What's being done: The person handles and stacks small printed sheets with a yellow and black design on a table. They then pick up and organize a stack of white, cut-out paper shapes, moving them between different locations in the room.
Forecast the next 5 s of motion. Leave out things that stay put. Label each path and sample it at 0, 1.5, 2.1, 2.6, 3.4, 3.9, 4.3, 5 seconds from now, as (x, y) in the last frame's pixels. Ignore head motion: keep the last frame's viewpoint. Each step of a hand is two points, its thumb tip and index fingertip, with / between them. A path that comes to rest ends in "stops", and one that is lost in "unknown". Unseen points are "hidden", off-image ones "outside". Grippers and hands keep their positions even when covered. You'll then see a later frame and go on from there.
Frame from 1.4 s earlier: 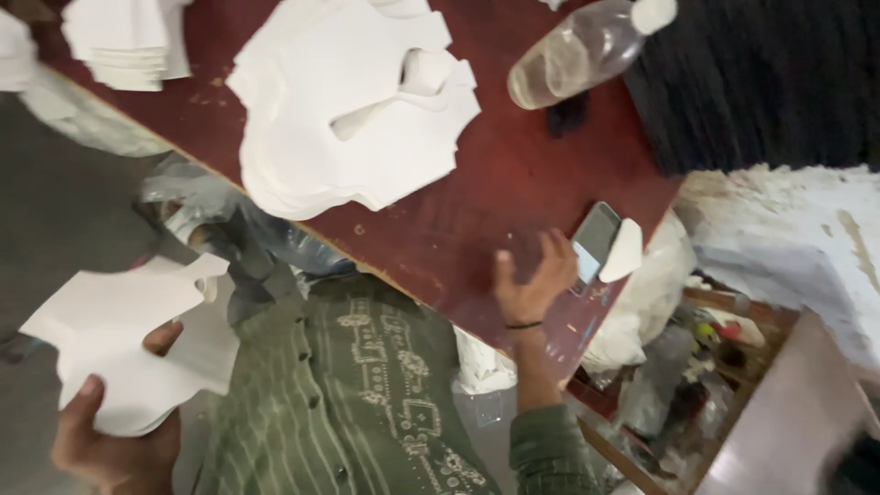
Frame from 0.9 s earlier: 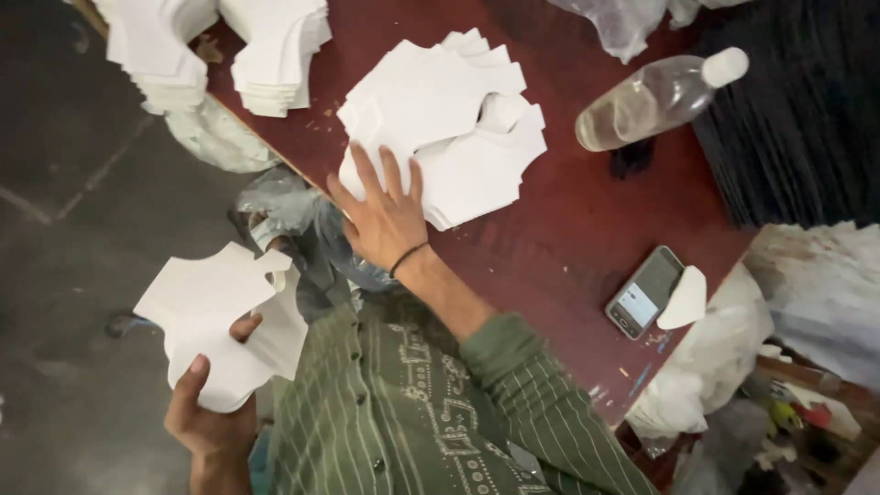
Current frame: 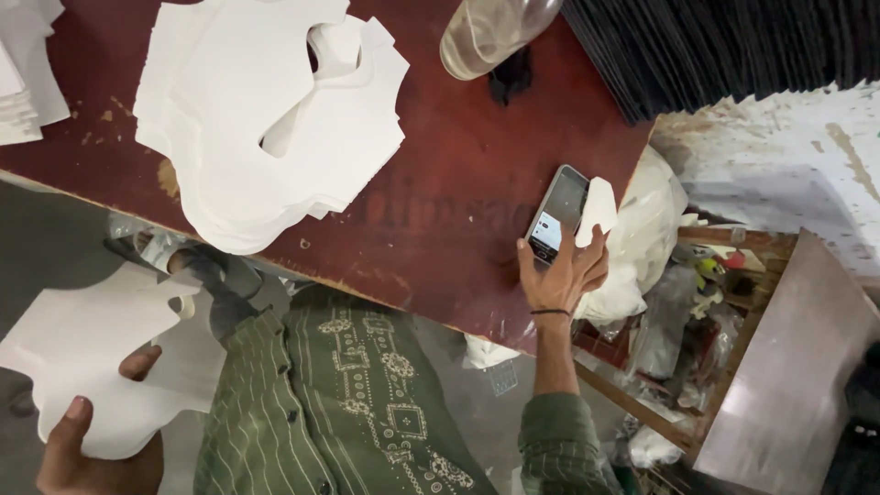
small bunch of white cut-out shapes: (103, 357) (99, 395) (128, 344) (114, 383) (113, 386) (117, 386) (130, 368) (73, 417)
loose pile of white cut-out shapes: (268, 117) (268, 117) (268, 117) (268, 117) (298, 117) (302, 117) (236, 140) (289, 126)
left hand: (96, 410)/(83, 360) (117, 431)/(142, 371) (120, 423)/(150, 350) (95, 426)/(102, 325) (93, 446)/(145, 370) (100, 443)/(154, 367) (117, 416)/(167, 335) (59, 469)/(101, 386)
right hand: (519, 243)/(563, 224) (322, 259)/(342, 210) (184, 428)/(162, 413) (244, 305)/(220, 289) (342, 130)/(336, 142) (347, 130)/(343, 144) (293, 208)/(292, 199) (304, 225)/(264, 169)

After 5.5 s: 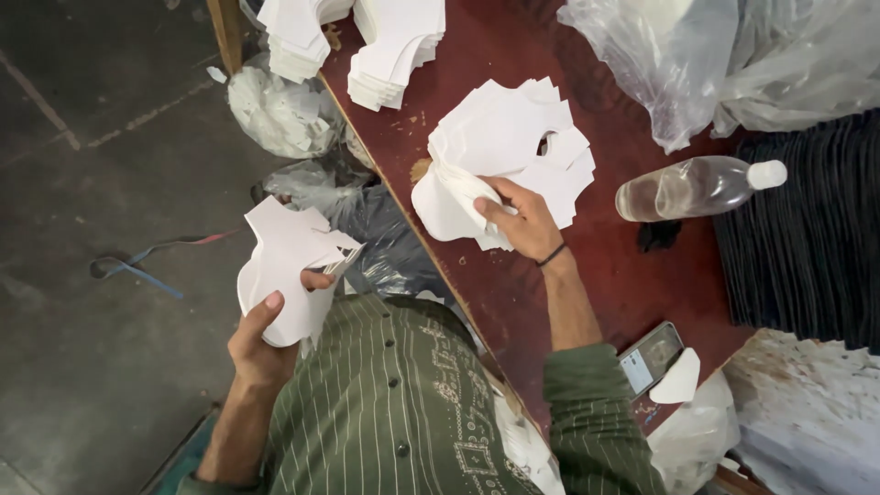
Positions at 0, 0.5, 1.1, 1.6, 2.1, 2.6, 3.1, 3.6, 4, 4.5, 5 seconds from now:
small bunch of white cut-out shapes: (289, 271) (287, 270) (289, 268) (290, 271) (289, 272) (303, 283) (288, 268) (280, 245) (204, 257) (260, 259) (268, 256)
loose pile of white cut-out shapes: (506, 161) (509, 155) (510, 151) (510, 153) (512, 153) (508, 167) (507, 165) (493, 164) (501, 157) (487, 154) (497, 153)
left hand: (273, 301)/(311, 275) (275, 302)/(312, 277) (277, 304)/(314, 280) (278, 304)/(313, 278) (277, 302)/(312, 280) (278, 295)/(327, 275) (266, 287)/(302, 249) (246, 302)/(296, 254) (160, 288)/(216, 227) (227, 281)/(273, 242) (249, 278)/(297, 245)
right hand: (478, 202)/(477, 181) (507, 178)/(495, 178) (506, 185)/(495, 180) (495, 198)/(489, 189) (502, 182)/(492, 181) (485, 201)/(486, 181) (553, 192)/(567, 172) (286, 350)/(266, 315) (411, 236)/(439, 181) (458, 187)/(478, 151) (434, 185)/(441, 143)

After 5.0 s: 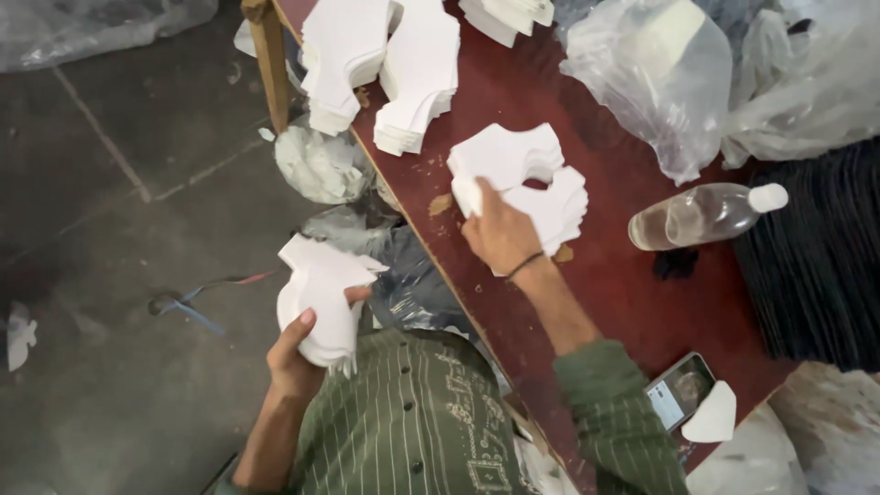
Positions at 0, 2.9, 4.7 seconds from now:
loose pile of white cut-out shapes: (520, 190) (527, 331) (385, 224)
left hand: (308, 315)/(347, 286) (472, 347)/(485, 322) (394, 265)/(402, 224)

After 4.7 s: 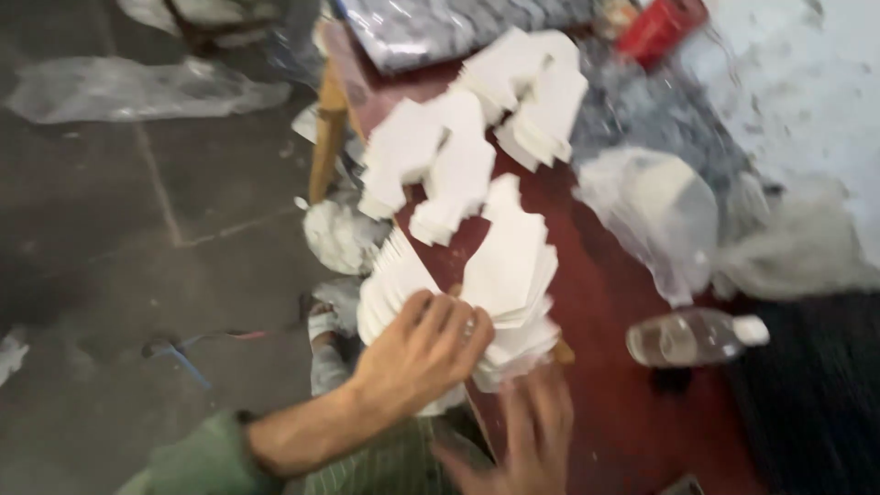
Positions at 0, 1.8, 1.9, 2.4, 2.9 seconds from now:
loose pile of white cut-out shapes: (474, 302) (553, 403) (536, 413) (512, 272) hidden
thick stack of white cut-out shapes: (429, 158) (429, 158) (429, 158) (429, 158) (496, 258)
left hand: (455, 339)/(472, 308) (505, 379)/(501, 327) (502, 384)/(500, 331) (504, 252)/(464, 217) (472, 228)/(425, 237)

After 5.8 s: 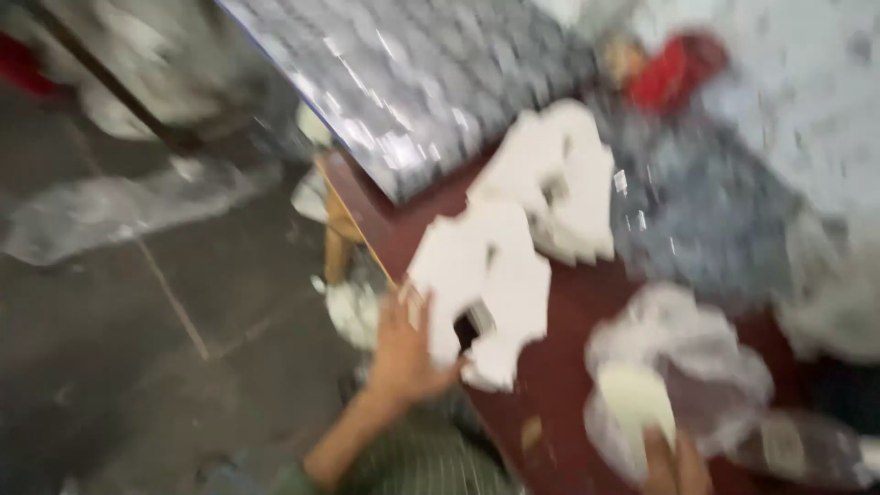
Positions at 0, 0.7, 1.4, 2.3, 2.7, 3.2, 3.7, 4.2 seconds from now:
thick stack of white cut-out shapes: (478, 286) (495, 274) (507, 265) (494, 288) (491, 288) (481, 286) (483, 285) (469, 303)
small cream rounded cut-out pieces: hidden (585, 321) (558, 331) hidden hidden hidden hidden hidden
left hand: (467, 363)/(429, 291) (523, 338)/(506, 279) (529, 298)/(520, 283) (456, 290)/(440, 275) (447, 287)/(420, 271) (438, 291)/(441, 287) (438, 294)/(443, 286) (425, 331)/(418, 313)

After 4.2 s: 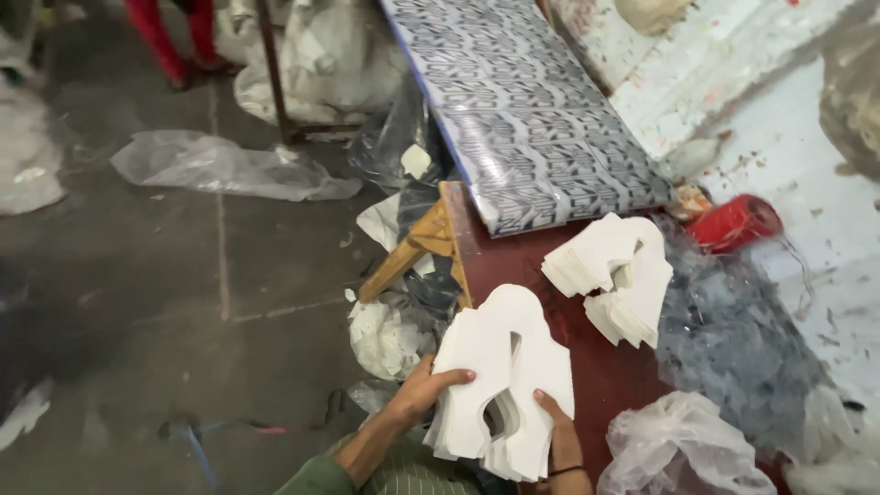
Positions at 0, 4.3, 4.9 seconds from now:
thick stack of white cut-out shapes: (502, 378) hidden outside

